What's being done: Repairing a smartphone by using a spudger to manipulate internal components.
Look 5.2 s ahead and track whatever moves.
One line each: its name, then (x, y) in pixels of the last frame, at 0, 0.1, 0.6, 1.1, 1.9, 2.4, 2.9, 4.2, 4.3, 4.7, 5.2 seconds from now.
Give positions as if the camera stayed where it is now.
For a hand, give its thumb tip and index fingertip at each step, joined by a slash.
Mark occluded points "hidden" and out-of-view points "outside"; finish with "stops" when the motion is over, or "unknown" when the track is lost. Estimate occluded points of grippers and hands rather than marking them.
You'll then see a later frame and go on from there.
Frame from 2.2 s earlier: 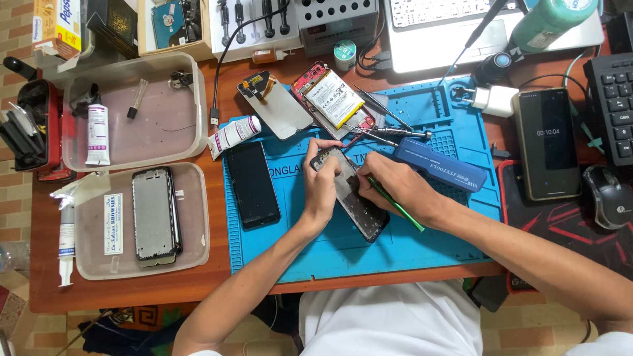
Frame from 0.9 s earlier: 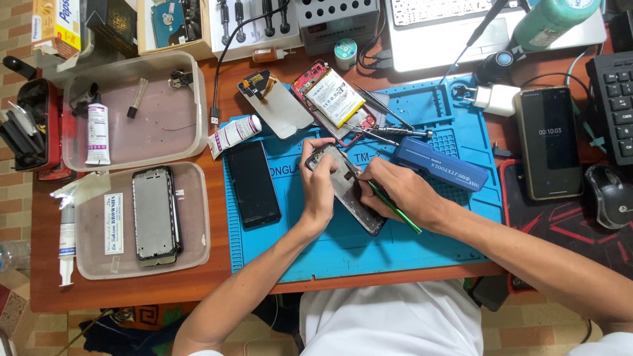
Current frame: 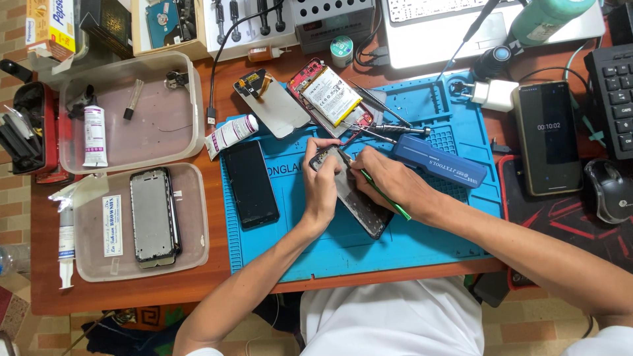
phone frame with gray metal plate: (351, 193) (351, 194) (348, 192) (348, 192) (349, 192) (351, 194) (348, 191) (361, 199) (360, 198) (359, 201) (364, 198)
green-handled spudger tool: (381, 191) (382, 191) (388, 201) (388, 200) (385, 195) (385, 192) (387, 200) (394, 189) (400, 184) (405, 189) (412, 186)
left hand: (335, 167)/(338, 144) (335, 168)/(339, 145) (333, 165)/(334, 143) (333, 165)/(335, 142) (330, 165)/(334, 144) (335, 169)/(339, 145) (332, 164)/(333, 141) (348, 175)/(350, 145) (347, 174)/(350, 145) (337, 165)/(358, 147) (342, 168)/(375, 130)
right hand: (355, 174)/(356, 172) (355, 174)/(357, 170) (355, 186)/(363, 181) (355, 184)/(363, 183) (355, 178)/(361, 176) (353, 178)/(360, 173) (353, 186)/(360, 180) (364, 158)/(361, 150) (375, 151)/(364, 144) (365, 158)/(361, 151) (378, 151)/(374, 151)

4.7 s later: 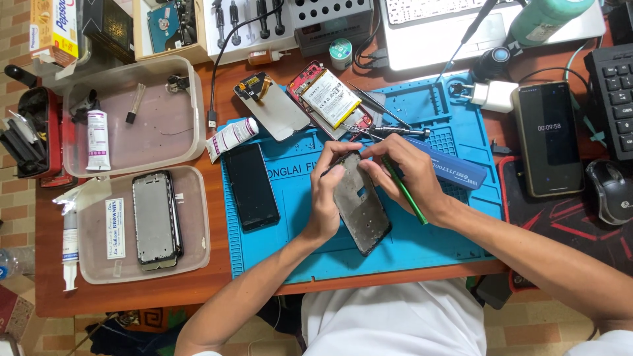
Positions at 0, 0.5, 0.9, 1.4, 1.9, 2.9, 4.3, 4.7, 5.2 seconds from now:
phone frame with gray metal plate: (358, 204) (362, 200) (375, 205) (379, 210) (318, 169) (339, 183) (351, 194) (351, 194) (338, 184)
green-handled spudger tool: (404, 191) (411, 189) (411, 190) (407, 192) (396, 207) (392, 199) (382, 194) (383, 195) (389, 202)
left hand: (335, 168)/(356, 150) (340, 171)/(372, 133) (372, 186)/(374, 125) (381, 199)/(375, 140) (274, 131)/(302, 106) (327, 156)/(332, 131) (339, 170)/(346, 145) (338, 169)/(346, 143) (325, 162)/(328, 139)
right hand: (363, 161)/(360, 153) (376, 153)/(373, 153) (377, 153)/(377, 155) (377, 158)/(380, 160) (359, 177)/(365, 177) stops

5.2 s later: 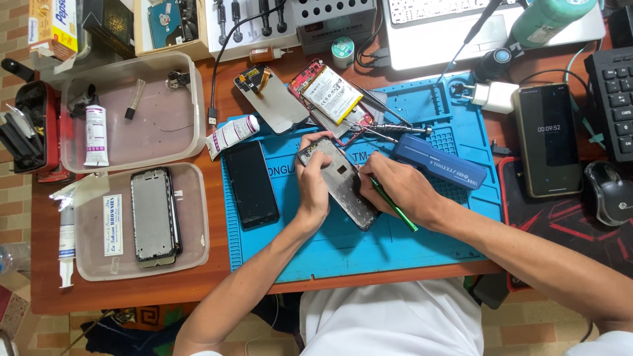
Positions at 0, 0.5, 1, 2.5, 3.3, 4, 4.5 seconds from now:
phone frame with gray metal plate: (339, 183) (340, 184) (340, 183) (350, 193) stops
left hand: (326, 160)/(330, 137) (329, 161)/(332, 136) (329, 160)/(333, 136) (338, 169)/(347, 145) (336, 168)/(344, 142) stops

